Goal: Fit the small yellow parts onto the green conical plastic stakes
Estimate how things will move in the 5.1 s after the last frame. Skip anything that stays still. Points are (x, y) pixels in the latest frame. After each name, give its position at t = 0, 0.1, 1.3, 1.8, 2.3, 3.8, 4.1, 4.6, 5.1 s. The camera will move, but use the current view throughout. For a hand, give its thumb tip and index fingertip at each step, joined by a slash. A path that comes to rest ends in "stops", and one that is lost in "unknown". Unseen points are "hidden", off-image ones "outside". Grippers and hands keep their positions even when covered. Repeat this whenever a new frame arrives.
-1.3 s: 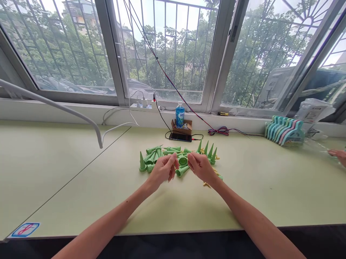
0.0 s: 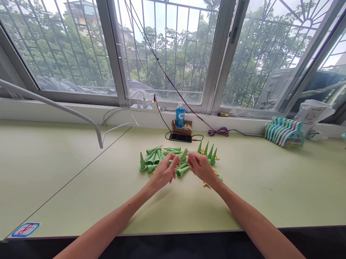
green conical plastic stake: (184, 156) (183, 158) (183, 161) (179, 159) (179, 159) (181, 166) (181, 166) (183, 162) (182, 161)
left hand: (179, 157)/(179, 162) (179, 155)/(179, 168) (186, 165)/(183, 160) (177, 153)/(180, 171) (181, 159)/(178, 168) (182, 160)/(177, 169) (185, 165)/(180, 165) (186, 168)/(186, 159) (178, 155)/(181, 173)
right hand: (189, 153)/(192, 165) (188, 154)/(192, 165) (189, 152)/(194, 167) (185, 158)/(186, 167) (184, 160)/(186, 167) (185, 159)/(186, 167) (187, 158)/(192, 169) (188, 155)/(194, 172) (188, 156)/(191, 166)

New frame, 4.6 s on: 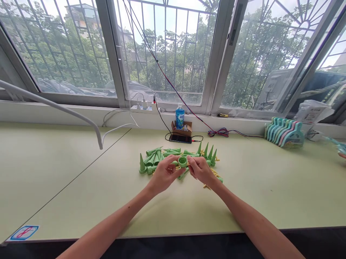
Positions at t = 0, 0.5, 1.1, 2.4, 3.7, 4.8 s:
left hand: (186, 169)/(186, 160) (178, 156)/(182, 174) (186, 168)/(178, 173) (182, 160)/(180, 169) (177, 155)/(174, 170) (186, 167)/(181, 164)
right hand: (188, 155)/(194, 173) (188, 157)/(191, 167) (186, 160)/(193, 170) (185, 159)/(188, 169) (185, 160)/(190, 170) (185, 157)/(192, 174)

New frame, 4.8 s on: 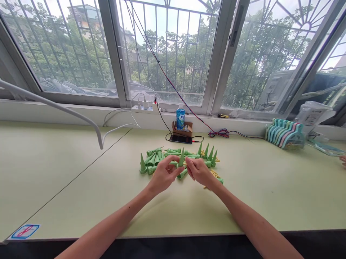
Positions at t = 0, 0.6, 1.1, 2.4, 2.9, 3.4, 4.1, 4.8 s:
green conical plastic stake: (182, 160) (182, 158) (181, 162) (183, 160) (179, 164) (181, 160) (184, 157) (183, 167)
left hand: (186, 167)/(182, 164) (183, 163)/(180, 160) (181, 157)/(181, 175) (186, 165)/(182, 163) (178, 156)/(182, 172) (183, 163)/(181, 170) (180, 158)/(179, 169) (182, 162)/(180, 169)

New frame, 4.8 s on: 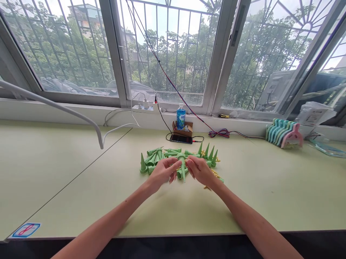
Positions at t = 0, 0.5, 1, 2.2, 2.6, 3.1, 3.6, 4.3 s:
green conical plastic stake: (183, 167) (184, 163) (182, 160) (182, 161) (184, 157) (183, 168) (181, 166) (181, 163)
left hand: (183, 162)/(180, 168) (186, 167)/(185, 160) (178, 155)/(182, 171) (187, 169)/(185, 167) (181, 158)/(180, 168) (183, 162)/(181, 173) (187, 170)/(183, 163) (178, 155)/(181, 177)

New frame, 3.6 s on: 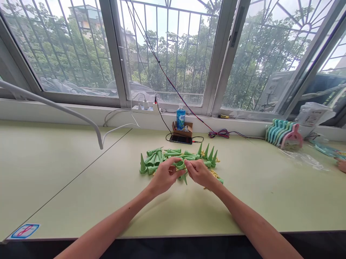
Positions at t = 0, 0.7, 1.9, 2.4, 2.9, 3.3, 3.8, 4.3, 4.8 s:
green conical plastic stake: (181, 167) (180, 164) (185, 158) (182, 166) (183, 164) (185, 159) (181, 164) (183, 162) (182, 161)
left hand: (187, 170)/(183, 163) (178, 156)/(181, 177) (183, 162)/(180, 162) (182, 159)/(181, 172) (186, 170)/(183, 165) (181, 159)/(181, 170) (181, 158)/(183, 171) (186, 170)/(184, 168) (181, 158)/(180, 174)
right hand: (184, 161)/(193, 174) (186, 161)/(191, 171) (190, 155)/(193, 167) (186, 161)/(189, 170) (187, 157)/(193, 172) (190, 155)/(193, 167) (186, 161)/(190, 171) (186, 158)/(192, 175) (188, 157)/(191, 169)

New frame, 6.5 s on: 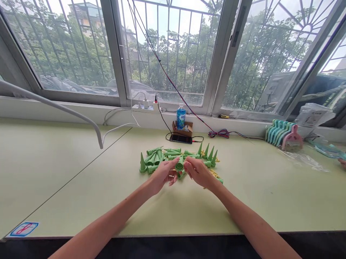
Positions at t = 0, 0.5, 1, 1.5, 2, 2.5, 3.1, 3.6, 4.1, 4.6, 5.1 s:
green conical plastic stake: (180, 164) (182, 159) (184, 158) (182, 166) (183, 165) (185, 158) (181, 166) (182, 161) (181, 163) (183, 168) (183, 161)
left hand: (180, 157)/(181, 169) (187, 170)/(183, 170) (182, 160)/(180, 161) (182, 160)/(180, 170) (186, 169)/(183, 162) (181, 158)/(179, 165) (181, 159)/(181, 170) (185, 167)/(185, 165) (180, 157)/(179, 177) (186, 171)/(180, 172) (186, 166)/(181, 164)
right hand: (185, 162)/(188, 172) (186, 159)/(193, 174) (189, 155)/(192, 168) (186, 160)/(190, 170) (188, 158)/(193, 177) (191, 155)/(193, 169) (186, 162)/(191, 173) (185, 159)/(192, 172) (186, 159)/(191, 171) (186, 158)/(191, 173) (188, 156)/(192, 171)

